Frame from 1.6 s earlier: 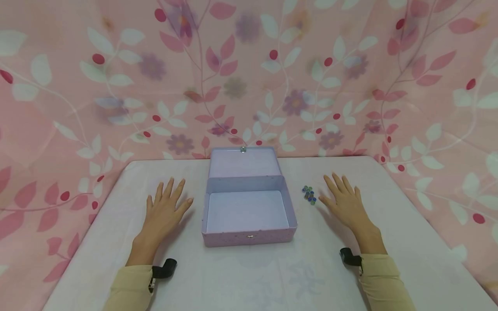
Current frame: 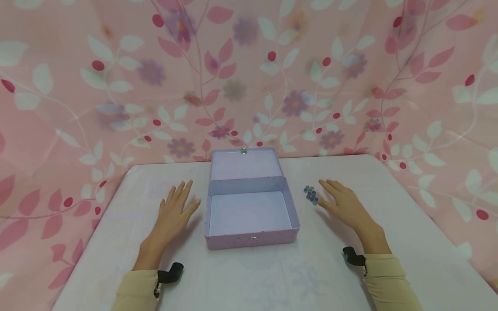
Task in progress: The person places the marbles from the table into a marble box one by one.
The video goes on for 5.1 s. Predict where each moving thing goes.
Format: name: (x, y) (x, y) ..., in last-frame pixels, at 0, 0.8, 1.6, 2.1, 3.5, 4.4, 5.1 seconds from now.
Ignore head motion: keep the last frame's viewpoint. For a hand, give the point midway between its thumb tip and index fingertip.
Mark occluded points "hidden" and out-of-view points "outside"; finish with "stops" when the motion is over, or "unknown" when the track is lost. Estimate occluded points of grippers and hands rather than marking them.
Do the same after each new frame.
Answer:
green glass marble: (315, 203) (315, 203) (313, 205) (313, 206) (311, 200) (296, 195) (273, 206)
right hand: (318, 192) (311, 200) (309, 208) (309, 210) (307, 203) (293, 197) (272, 211)

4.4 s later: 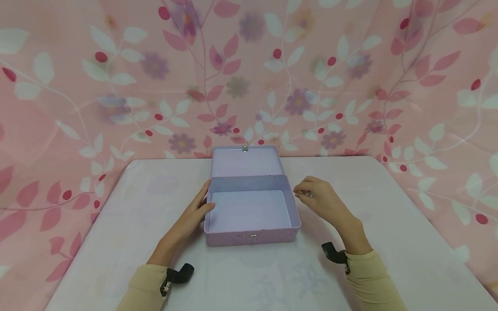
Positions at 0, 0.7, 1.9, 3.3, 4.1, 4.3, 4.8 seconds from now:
green glass marble: (300, 194) (276, 204) (267, 216) (235, 204) stops
right hand: (294, 196) (272, 209) (266, 220) (275, 202) (299, 190) (306, 194) (311, 204)

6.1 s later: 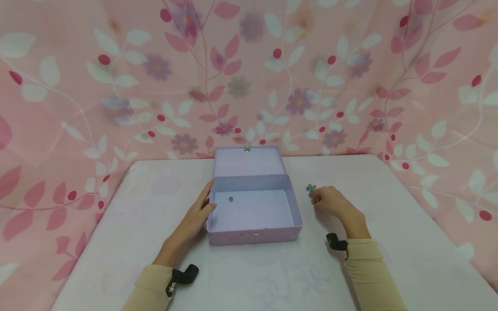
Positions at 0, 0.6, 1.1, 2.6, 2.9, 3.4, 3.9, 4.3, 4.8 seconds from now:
blue glass marble: (314, 201) (315, 197) (313, 191) (274, 197) (269, 201) (266, 208) stops
right hand: (314, 205) (314, 200) (311, 195) (269, 201) (265, 206) (264, 213) (265, 214) (264, 210) (270, 199)

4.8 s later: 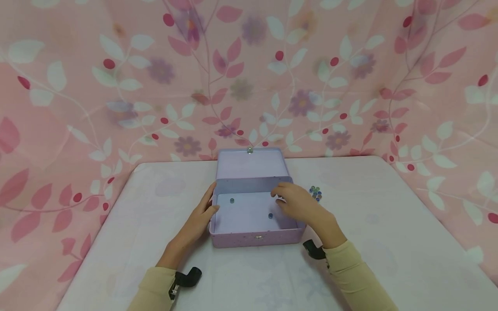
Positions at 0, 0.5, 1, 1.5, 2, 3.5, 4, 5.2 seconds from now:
dark blue glass marble: (317, 200) hidden hidden hidden hidden (316, 195) (312, 190) (288, 192)
right hand: (273, 202) (290, 189) (302, 187) (312, 191) (317, 197) (314, 199) (307, 194) (283, 196)

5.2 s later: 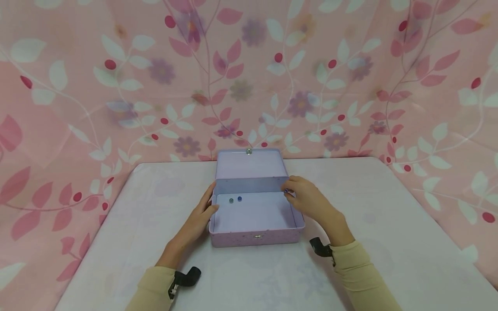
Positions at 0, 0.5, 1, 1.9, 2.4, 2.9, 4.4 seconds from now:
dark blue glass marble: (287, 191) (276, 202) (273, 209) (269, 211) (275, 192) stops
right hand: (282, 196) (272, 206) (270, 215) (265, 216) (272, 205) (285, 193) (316, 194)

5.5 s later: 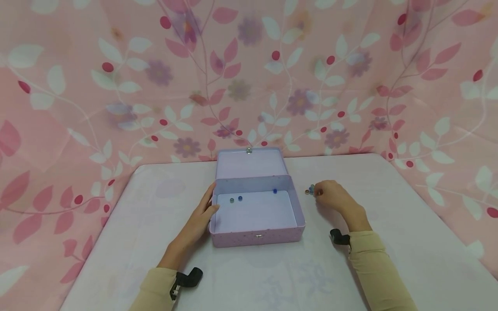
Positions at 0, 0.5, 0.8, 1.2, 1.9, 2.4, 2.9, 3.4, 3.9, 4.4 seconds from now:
brownish green glass marble: (317, 192) (314, 181) (310, 177) (301, 177) (283, 188) (274, 197) (270, 203) (267, 209) (267, 209) (276, 215)
right hand: (317, 197) (311, 185) (306, 181) (298, 180) (278, 193) (270, 202) (268, 208) (266, 214) (265, 214) (268, 204)

